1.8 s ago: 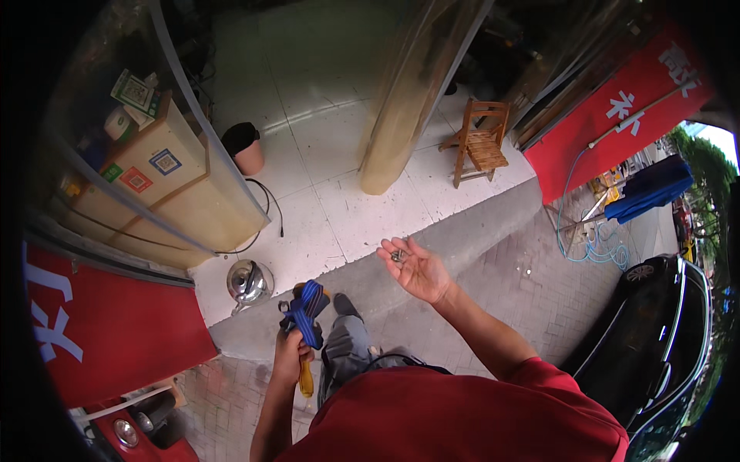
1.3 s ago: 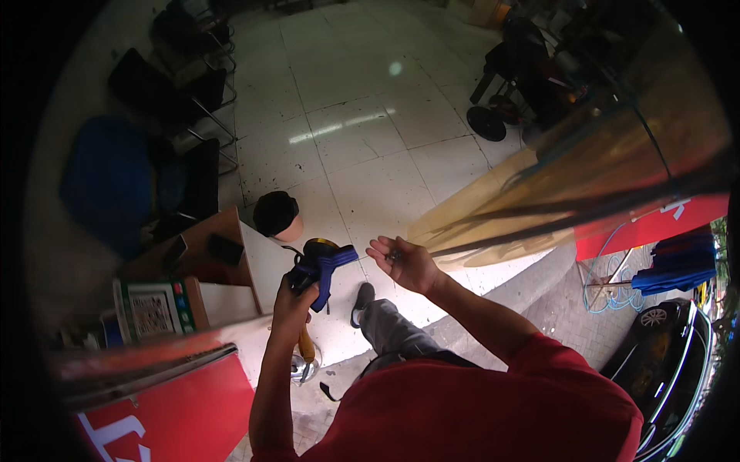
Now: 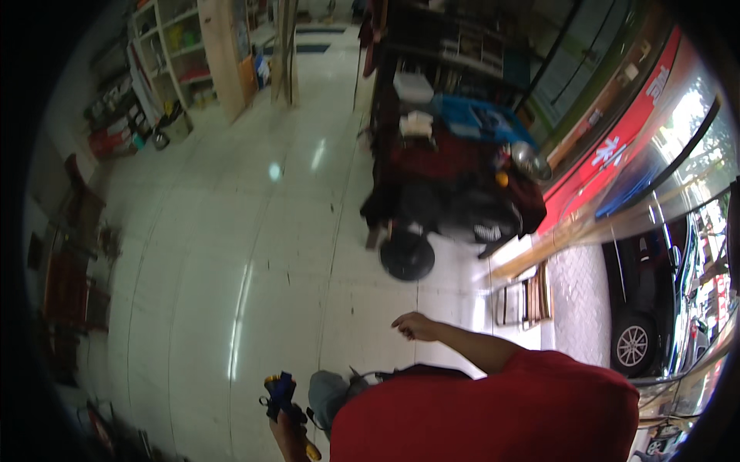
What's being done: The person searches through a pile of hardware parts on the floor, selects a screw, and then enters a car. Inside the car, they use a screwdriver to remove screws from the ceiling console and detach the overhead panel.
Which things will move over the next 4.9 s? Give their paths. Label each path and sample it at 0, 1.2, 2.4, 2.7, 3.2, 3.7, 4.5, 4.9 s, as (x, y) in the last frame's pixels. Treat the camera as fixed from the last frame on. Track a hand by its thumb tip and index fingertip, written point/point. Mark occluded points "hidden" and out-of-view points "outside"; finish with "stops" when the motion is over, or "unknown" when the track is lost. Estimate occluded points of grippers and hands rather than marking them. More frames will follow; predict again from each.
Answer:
black and yellow headlamp with blue strap: (280, 395) (285, 60) (292, 32) (285, 22) (265, 21) (238, 22) (209, 38) (200, 42)
yellow-handled screwdriver: (311, 449) (277, 69) (297, 32) (289, 22) (273, 19) (245, 20) (216, 34) (205, 38)
left hand: (283, 404)/(292, 407) (284, 59)/(283, 64) (293, 31)/(293, 33) (286, 21)/(285, 23) (266, 20)/(266, 22) (239, 20)/(239, 23) (210, 36)/(211, 39) (200, 41)/(201, 42)
right hand: (399, 327)/(396, 329) (327, 51)/(325, 53) (335, 34)/(337, 32) (344, 36)/(345, 34) (299, 20)/(301, 19) (271, 25)/(272, 25) (223, 32)/(225, 32) (212, 31)/(213, 31)

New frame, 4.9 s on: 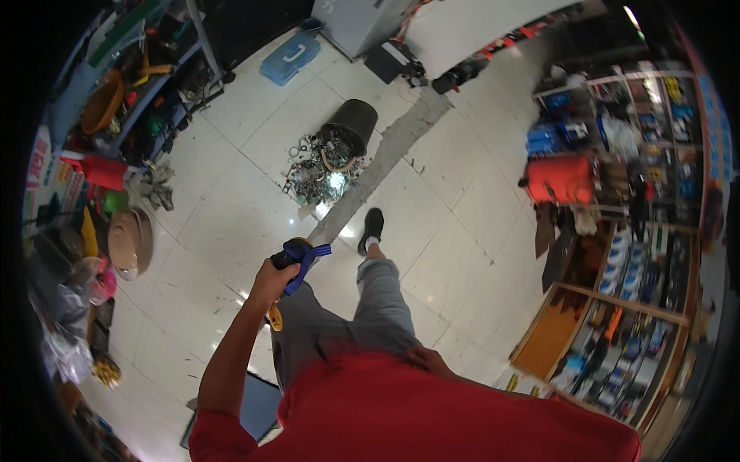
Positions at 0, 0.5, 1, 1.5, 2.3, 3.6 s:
black and yellow headlamp with blue strap: (295, 259) (337, 207) (320, 217) (319, 215) (308, 212) (310, 220)
yellow-handled screwdriver: (274, 314) (323, 244) (293, 215) (291, 214) (280, 210) (279, 218)
left hand: (297, 265)/(289, 269) (342, 217)/(324, 214) (322, 225)/(311, 217) (317, 222)/(308, 216) (308, 227)/(297, 209) (310, 233)/(297, 220)
right hand: (407, 356)/(406, 360) (376, 187)/(376, 191) (334, 165)/(332, 168) (349, 127)/(347, 126) (349, 128)/(350, 125) (321, 194)/(315, 191)

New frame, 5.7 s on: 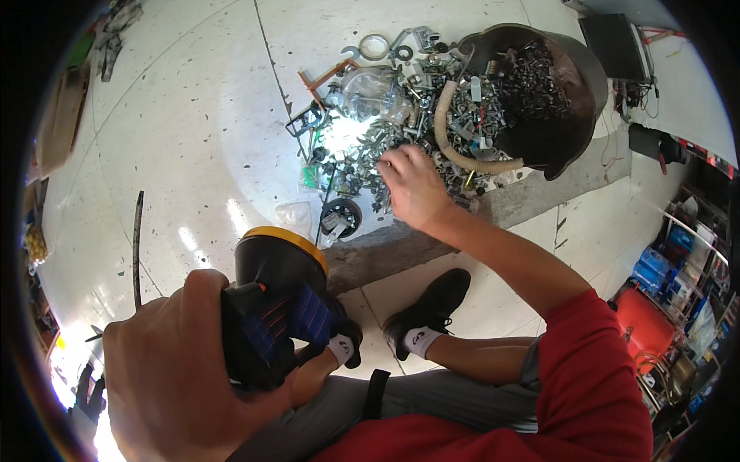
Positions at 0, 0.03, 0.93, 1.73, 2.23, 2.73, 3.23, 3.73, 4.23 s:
black and yellow headlamp with blue strap: (275, 306) (280, 307) (322, 321) (300, 330) (311, 333) (324, 332) (334, 330) (335, 317) (311, 322)
yellow-handled screwdriver: (136, 275) (140, 274) (159, 284) (152, 294) (157, 295) (159, 295) (163, 292) (166, 280) (157, 285)
clear plastic bag of parts: (372, 92) (372, 92) (372, 92) (372, 92) (372, 92) (372, 92) (363, 93) (339, 103) (339, 103)
left hand: (256, 367)/(217, 293) (257, 368)/(220, 293) (282, 383)/(243, 302) (273, 381)/(231, 310) (281, 387)/(238, 310) (286, 387)/(242, 310) (285, 386)/(249, 308) (288, 383)/(255, 305) (282, 393)/(240, 309)
right hand: (391, 179)/(382, 163) (390, 186)/(382, 170) (391, 135)/(385, 118) (377, 156)/(376, 163) (379, 155)/(376, 163) (380, 170)/(383, 181) (384, 103)/(386, 75) (414, 138)/(412, 137) (407, 142)/(401, 143)

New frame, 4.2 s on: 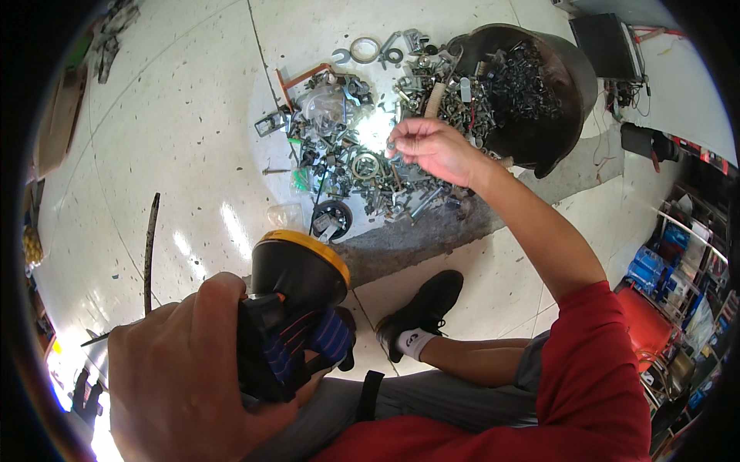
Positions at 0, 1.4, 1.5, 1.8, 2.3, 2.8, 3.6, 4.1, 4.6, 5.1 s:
black and yellow headlamp with blue strap: (295, 312) (253, 223) (253, 223) (216, 189) (216, 189) (216, 189) (216, 189) (216, 189) (224, 188) (347, 267)
yellow-handled screwdriver: (148, 280) (220, 291) (221, 291) (198, 299) (275, 298) (299, 285) (289, 296) (203, 269) (207, 253) (276, 330)
small silver screw: (392, 150) hidden hidden hidden (350, 214) (344, 210) (315, 211) hidden hidden hidden
left hand: (271, 392)/(229, 305) (250, 249)/(236, 210) (250, 248)/(236, 210) (203, 252)/(206, 216) (317, 228)/(333, 222) (334, 231)/(336, 206) (284, 206)/(293, 200) (209, 217)/(191, 188) (231, 209)/(213, 182) (344, 249)/(362, 270)
right hand: (397, 143)/(391, 144) (379, 206)/(372, 206) (373, 216)/(366, 217) (353, 231)/(346, 237) (358, 212)/(344, 201) (353, 212)/(343, 190) (334, 205)/(320, 187) (366, 128)/(375, 110) (356, 155)/(361, 125) (381, 137)/(376, 130)

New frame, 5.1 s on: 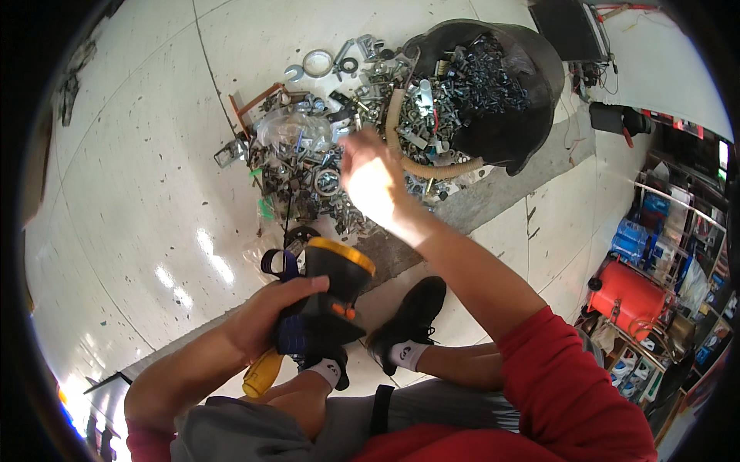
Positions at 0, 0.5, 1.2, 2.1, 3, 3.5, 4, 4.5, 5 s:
black and yellow headlamp with blue strap: (324, 298) (325, 289) (331, 292) (322, 287) (317, 283) (324, 290) (301, 278) (244, 262) (223, 254)
yellow-handled screwdriver: (264, 370) (277, 361) (286, 362) (281, 362) (275, 360) (276, 367) (261, 348) (217, 318) (200, 348)
small dark screw: hidden hidden hidden hidden (345, 149) (351, 170) (359, 196) (350, 209) (343, 213)
left hand: (318, 280)/(340, 296) (317, 268)/(342, 286) (328, 277)/(351, 293) (309, 272)/(344, 288) (305, 271)/(342, 280) (314, 282)/(346, 286) (297, 278)/(312, 270) (253, 270)/(234, 270) (211, 275)/(205, 254)
right hand: (343, 153)/(338, 146) (366, 127)/(366, 123) (363, 140)/(355, 126) (348, 140)/(343, 133) (357, 160)/(355, 149) (364, 188)/(351, 170) (372, 192)/(352, 185) (353, 212)/(346, 200) (350, 215)/(338, 208)

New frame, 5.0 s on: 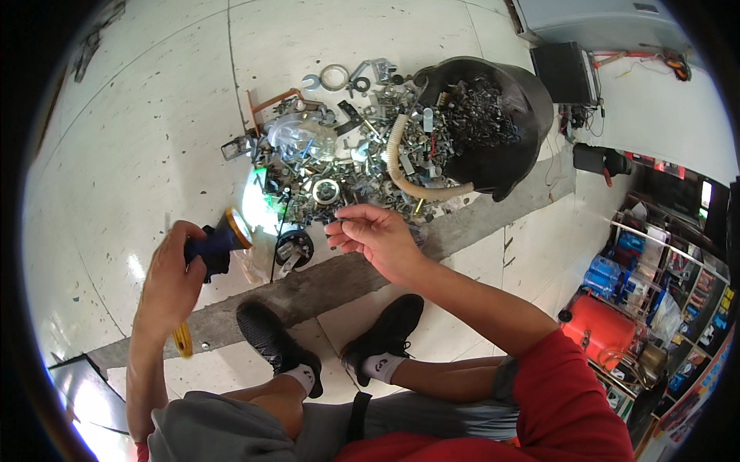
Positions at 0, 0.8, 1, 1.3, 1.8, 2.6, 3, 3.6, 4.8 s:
black and yellow headlamp with blue strap: (220, 243) (219, 266) (219, 266) (219, 266) (219, 266) (258, 299) (327, 322) (339, 318) (309, 294)
yellow-handled screwdriver: (183, 335) (168, 336) (147, 342) (152, 342) (169, 305) (178, 339) (251, 363) (264, 371) (240, 353)
small dark screw: (340, 221) (215, 231) (183, 217) (150, 214) hidden hidden hidden hidden hidden
left hand: (204, 262)/(201, 241) (145, 234)/(179, 234) (113, 234)/(143, 216) (111, 240)/(130, 185) (165, 243)/(180, 236) (241, 323)/(232, 308) (312, 295)/(324, 339) (319, 294)/(342, 333) (281, 267)/(324, 303)
right hand: (347, 223)/(335, 216) (225, 232)/(208, 214) (192, 226)/(177, 204) (161, 229)/(152, 205) (282, 239)/(275, 226) (342, 286)/(341, 286) (369, 236)/(372, 228) (364, 220)/(369, 215) (363, 218)/(351, 206)

